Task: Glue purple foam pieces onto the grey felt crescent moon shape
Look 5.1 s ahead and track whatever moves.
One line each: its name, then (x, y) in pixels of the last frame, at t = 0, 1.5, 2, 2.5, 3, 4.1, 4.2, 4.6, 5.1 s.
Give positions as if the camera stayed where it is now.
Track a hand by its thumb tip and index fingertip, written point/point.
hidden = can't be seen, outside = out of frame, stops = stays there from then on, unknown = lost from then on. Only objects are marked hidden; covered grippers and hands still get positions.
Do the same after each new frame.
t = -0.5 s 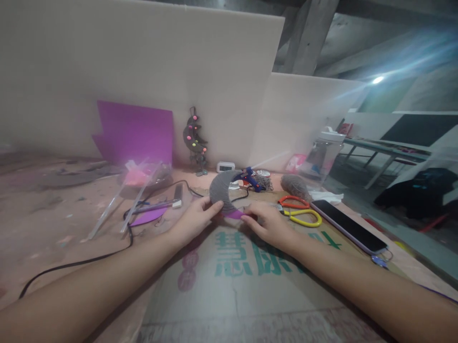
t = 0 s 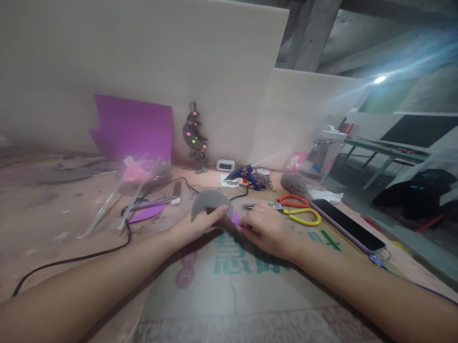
grey and purple crescent moon: (214, 199) (217, 192) (216, 192) (215, 194) (212, 190) stops
blue hot glue gun: (243, 173) (243, 173) (243, 173) (243, 173) (243, 173) (256, 189) (253, 199) (256, 214) (254, 219)
left hand: (229, 207)/(225, 221) (223, 199)/(214, 216) (223, 199)/(213, 216) (220, 200)/(210, 216) (219, 196)/(209, 211) stops
right hand: (241, 227)/(243, 228) (244, 216)/(244, 222) (247, 213)/(246, 217) (253, 210)/(246, 204) (271, 191)/(264, 179) (251, 200)/(251, 210) (249, 207)/(248, 214) (244, 225)/(249, 224) (244, 227)/(253, 233)

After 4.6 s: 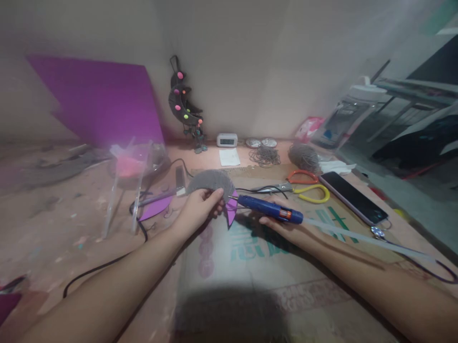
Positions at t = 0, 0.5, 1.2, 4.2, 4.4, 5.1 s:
blue hot glue gun: (269, 209) (266, 210) (264, 211) (270, 197) (275, 188) (288, 154)
right hand: (257, 219)/(261, 214) (256, 218)/(264, 220) (254, 219)/(264, 220) (262, 203)/(267, 204) (267, 193)/(270, 195) (284, 168)/(284, 159)

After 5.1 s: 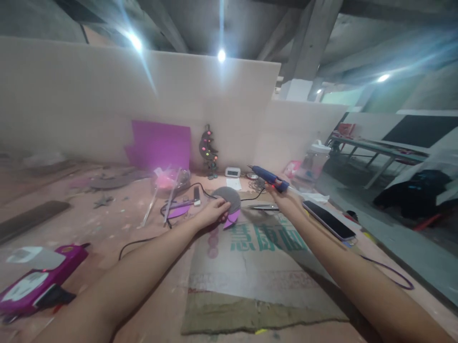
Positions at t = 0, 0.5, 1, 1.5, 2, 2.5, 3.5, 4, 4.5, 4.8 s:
blue hot glue gun: (268, 177) (246, 181) stops
right hand: (266, 184)/(267, 181) (248, 186)/(249, 185) (254, 190)/(256, 183) (244, 201)/(243, 203) (238, 211)/(241, 214) (241, 204)/(242, 207) (247, 202)/(243, 197) (240, 207)/(239, 199) (241, 205)/(241, 208) (242, 204)/(242, 207)

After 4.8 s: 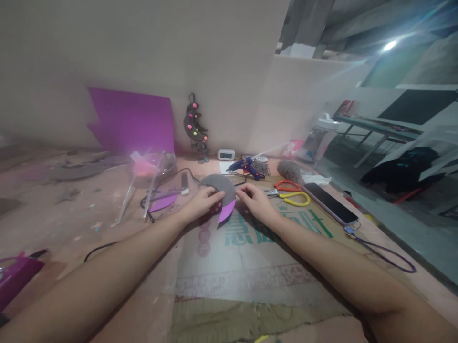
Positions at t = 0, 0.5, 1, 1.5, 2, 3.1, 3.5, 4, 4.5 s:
left hand: (227, 192)/(219, 204) (225, 191)/(218, 202) (228, 194)/(220, 205) (234, 210)/(235, 194) (231, 203)/(231, 195) (233, 208)/(232, 195) (231, 201)/(230, 190) (229, 198)/(231, 189) (221, 193)/(223, 193)
right hand: (237, 192)/(237, 195) (236, 193)/(235, 197) (236, 192)/(238, 200) (237, 190)/(238, 200) (235, 194)/(236, 203) (234, 195)/(237, 205) (238, 190)/(240, 199) stops

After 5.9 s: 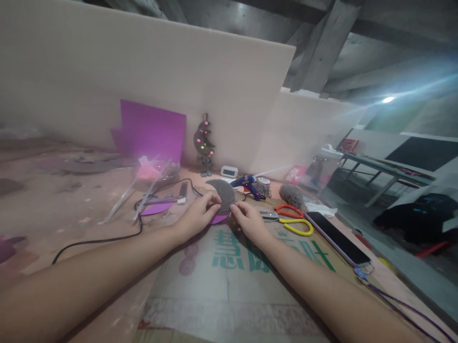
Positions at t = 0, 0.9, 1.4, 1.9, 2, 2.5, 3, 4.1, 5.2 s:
grey and purple crescent moon: (226, 194) (226, 194) (225, 194) (222, 191) (222, 191) (223, 191) (225, 197) (235, 213) (237, 214)
left hand: (219, 205)/(220, 205) (222, 204)/(220, 207) (221, 203)/(217, 210) (219, 201)/(216, 207) (220, 202)/(216, 208) (220, 202)/(216, 208) (225, 208)/(220, 215) (233, 224)/(226, 230) (238, 241)/(241, 219)
right hand: (230, 206)/(233, 217) (232, 206)/(235, 217) (239, 201)/(233, 212) (234, 205)/(230, 204) (230, 208)/(227, 205) (226, 217)/(224, 212) (229, 224)/(226, 223) (244, 226)/(246, 234) (242, 226)/(247, 237)

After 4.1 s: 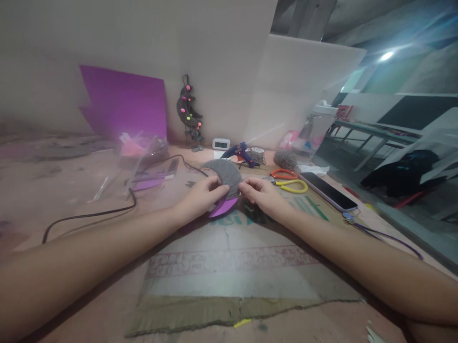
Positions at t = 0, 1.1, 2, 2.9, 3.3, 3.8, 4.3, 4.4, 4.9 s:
grey and purple crescent moon: (229, 175) (231, 175) (230, 173) (232, 174) (233, 173) (236, 168) (234, 170) (233, 173) (231, 181)
left hand: (229, 186)/(222, 193) (235, 200)/(236, 180) (229, 196)/(232, 176) (229, 197)/(235, 176) (232, 195)/(235, 177) (228, 181)/(230, 182) (227, 178)/(228, 188) (227, 179)/(226, 190) (232, 185)/(229, 191)
right hand: (239, 184)/(242, 194) (237, 186)/(244, 196) (235, 195)/(238, 198) (237, 188)/(240, 193) (240, 183)/(244, 192) (243, 179)/(245, 188) (242, 181)/(242, 188) stops

